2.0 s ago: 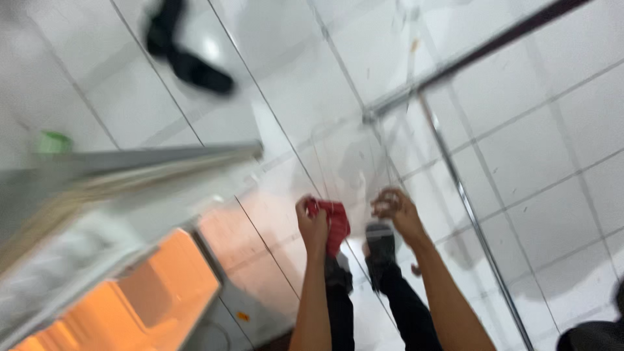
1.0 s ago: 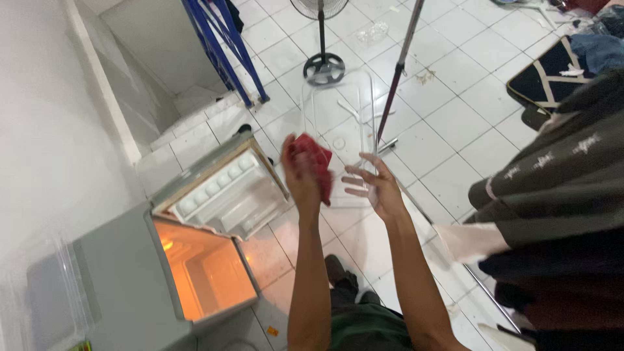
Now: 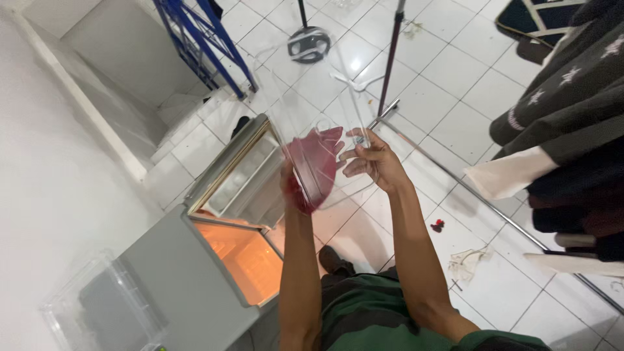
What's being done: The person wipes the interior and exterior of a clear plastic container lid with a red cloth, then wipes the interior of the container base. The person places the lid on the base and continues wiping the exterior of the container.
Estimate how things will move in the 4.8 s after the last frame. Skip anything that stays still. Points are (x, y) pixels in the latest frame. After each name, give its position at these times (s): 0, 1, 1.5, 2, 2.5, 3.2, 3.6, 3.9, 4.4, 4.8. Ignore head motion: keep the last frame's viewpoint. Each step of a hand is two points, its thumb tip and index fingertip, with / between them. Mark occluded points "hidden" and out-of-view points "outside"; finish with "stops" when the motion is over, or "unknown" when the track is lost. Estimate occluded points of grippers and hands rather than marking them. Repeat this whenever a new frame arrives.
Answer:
red checked cloth: (314, 168) (341, 187) (382, 169) (351, 191) (306, 195) (211, 242) (191, 253) (186, 245) (190, 251) (167, 227)
clear plastic lid: (317, 127) (374, 158) (382, 147) (385, 160) (371, 211) (231, 222) (206, 241) (203, 229) (214, 227) (212, 230)
left hand: (294, 158)/(304, 134) (340, 168)/(321, 160) (408, 193)/(400, 168) (345, 189)/(336, 180) (284, 203)/(288, 184) (195, 225)/(195, 228) (195, 247)/(169, 245) (215, 242)/(192, 236) (194, 247)/(184, 250) (183, 242)/(158, 237)
right hand: (358, 146)/(350, 135) (399, 177)/(392, 163) (404, 172)/(397, 153) (423, 170)/(410, 163) (402, 197)/(397, 202) (243, 214)/(246, 203) (219, 226)/(229, 224) (216, 219)/(225, 217) (223, 215)/(232, 217) (223, 222)/(231, 218)

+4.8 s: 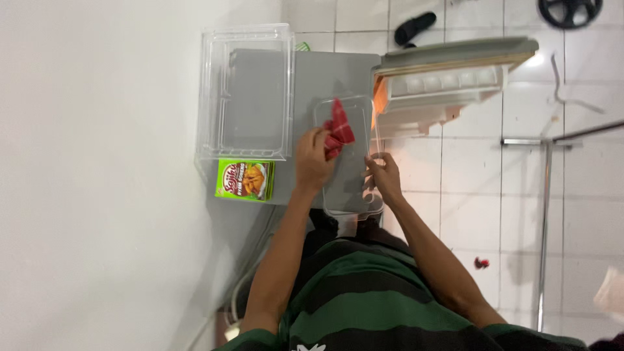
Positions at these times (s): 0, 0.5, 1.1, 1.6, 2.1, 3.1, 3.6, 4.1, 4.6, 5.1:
red checked cloth: (337, 130) (336, 147) (336, 160) (335, 167) (331, 177) (335, 175) (337, 157) (344, 141) (340, 161) (339, 181)
clear plastic lid: (347, 155) (339, 158) (342, 150) (343, 160) (340, 167) (341, 159) (340, 160) (345, 161) (344, 161) (348, 154)
left hand: (335, 152)/(326, 132) (343, 155)/(338, 133) (337, 169)/(329, 150) (338, 175)/(328, 155) (335, 183)/(324, 163) (338, 183)/(329, 162) (340, 164)/(333, 144) (345, 147)/(338, 128) (341, 172)/(333, 151) (340, 193)/(331, 171)
right hand: (367, 159)/(370, 160) (336, 185)/(372, 152) (337, 183)/(358, 146) (335, 202)/(358, 155) (334, 209)/(351, 171) (336, 211)/(359, 163) (336, 219)/(361, 159) (343, 217)/(364, 156) (339, 220)/(360, 164) (346, 202)/(353, 174)

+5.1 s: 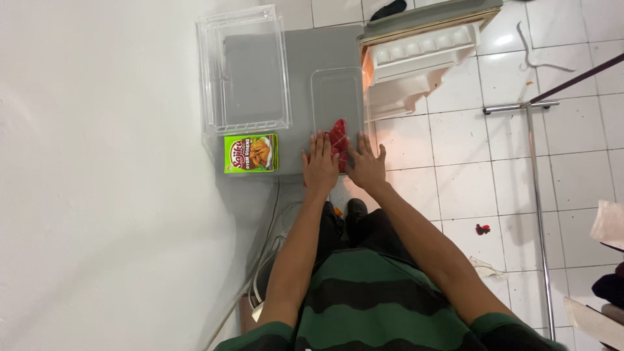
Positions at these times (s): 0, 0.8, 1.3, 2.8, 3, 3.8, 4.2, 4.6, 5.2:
clear plastic lid: (340, 120) (339, 125) (336, 124) (332, 130) (331, 133) (330, 131) stops
left hand: (338, 155)/(327, 135) (336, 154)/(326, 134) (336, 165)/(325, 146) (335, 161)/(323, 143) (333, 151)/(321, 133) (330, 142)/(318, 123) (334, 150)/(321, 132) (334, 147)/(325, 129) (342, 133)/(327, 116)
right hand: (345, 168)/(348, 138) (338, 177)/(350, 139) (341, 175)/(349, 139) (339, 179)/(346, 143) (340, 180)/(346, 142) (337, 183)/(345, 141) (339, 180)/(347, 139) stops

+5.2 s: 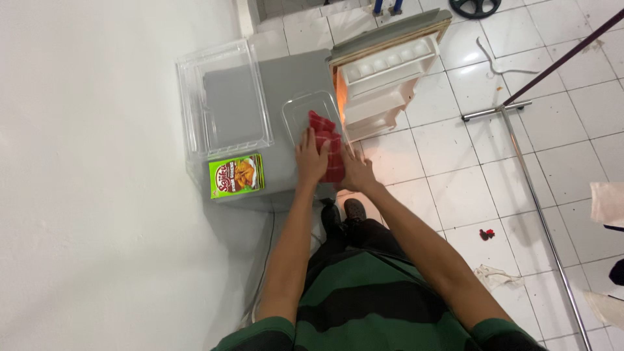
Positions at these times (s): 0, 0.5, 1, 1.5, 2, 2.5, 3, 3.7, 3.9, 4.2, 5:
red checked cloth: (327, 144) (324, 128) (334, 124) (335, 126) (346, 153) (342, 141) (339, 133) (343, 135) (343, 129) (352, 155) (362, 142)
left hand: (327, 141)/(311, 127) (327, 155)/(308, 135) (322, 154)/(308, 136) (324, 155)/(312, 136) (325, 160)/(313, 141) (324, 160)/(311, 140) (324, 160)/(312, 141) (325, 161)/(312, 142) (326, 161)/(313, 142) (326, 161)/(300, 148) (305, 141)/(290, 125)
right hand: (335, 191)/(343, 142) (312, 149)/(310, 131) (326, 148)/(325, 126) (329, 150)/(329, 127) (340, 178)/(339, 154) (338, 167)/(337, 142) (336, 160)/(335, 135) (338, 158)/(339, 134) (335, 149)/(344, 123) (341, 157)/(357, 141) (358, 145)/(359, 128)

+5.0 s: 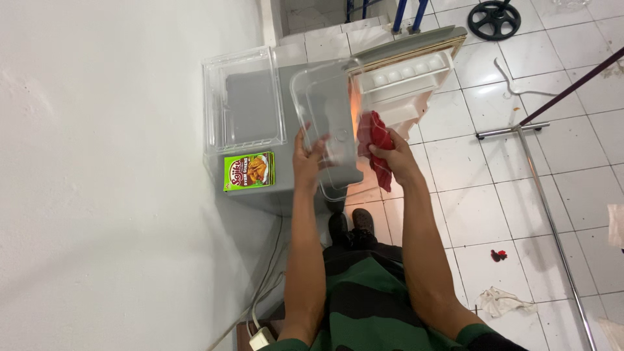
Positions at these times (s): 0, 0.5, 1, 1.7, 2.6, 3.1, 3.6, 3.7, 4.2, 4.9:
red checked cloth: (376, 146) (394, 120) (382, 120) (386, 125) (377, 147) (396, 127) (357, 117) (357, 125) (358, 118) (364, 125)
clear plastic lid: (335, 132) (351, 153) (345, 129) (348, 145) (343, 142) (350, 164) (321, 127) (322, 129) (342, 143) (334, 141)
left hand: (321, 142)/(307, 126) (326, 156)/(322, 136) (323, 142)/(317, 125) (321, 150)/(318, 130) (319, 149)/(309, 130) (326, 162)/(319, 140) (310, 143)/(305, 128) (312, 145)/(307, 129) (321, 149)/(327, 134) (316, 149)/(323, 139)
right hand: (372, 149)/(375, 133) (389, 122)/(393, 105) (377, 124)/(383, 105) (378, 127)/(382, 108) (375, 148)/(373, 131) (390, 126)/(395, 110) (359, 144)/(363, 114) (348, 149)/(349, 119) (348, 133)/(359, 106) (359, 133)/(373, 115)

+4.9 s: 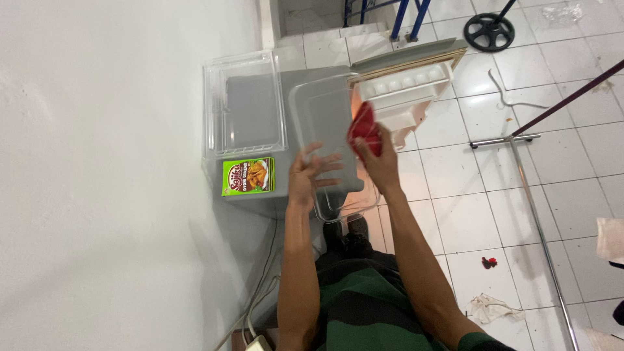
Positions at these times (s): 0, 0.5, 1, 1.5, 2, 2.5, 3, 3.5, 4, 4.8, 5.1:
red checked cloth: (365, 132) (364, 150) (366, 145) (388, 139) (401, 142) (420, 136) (380, 137) (384, 129) (377, 132) (389, 139) (380, 143)
clear plastic lid: (333, 146) (308, 134) (296, 131) (310, 137) (349, 120) (362, 140) (345, 131) (347, 137) (366, 145) (354, 147) (348, 137)
left hand: (316, 154)/(322, 144) (292, 154)/(294, 139) (284, 161)/(278, 146) (284, 156)/(269, 137) (296, 156)/(292, 139) (270, 158)/(281, 137) (322, 158)/(319, 138) (324, 162)/(319, 141) (337, 169)/(341, 152) (322, 169)/(326, 149) (320, 164)/(319, 144)
right hand: (359, 140)/(373, 122) (357, 149)/(357, 144) (371, 134)/(370, 130) (390, 130)/(395, 123) (418, 127)/(408, 128) (432, 121)/(431, 119) (379, 131)/(378, 126) (372, 133)/(387, 117) (352, 140)/(369, 113) (391, 127)/(385, 119) (380, 131)/(372, 125)

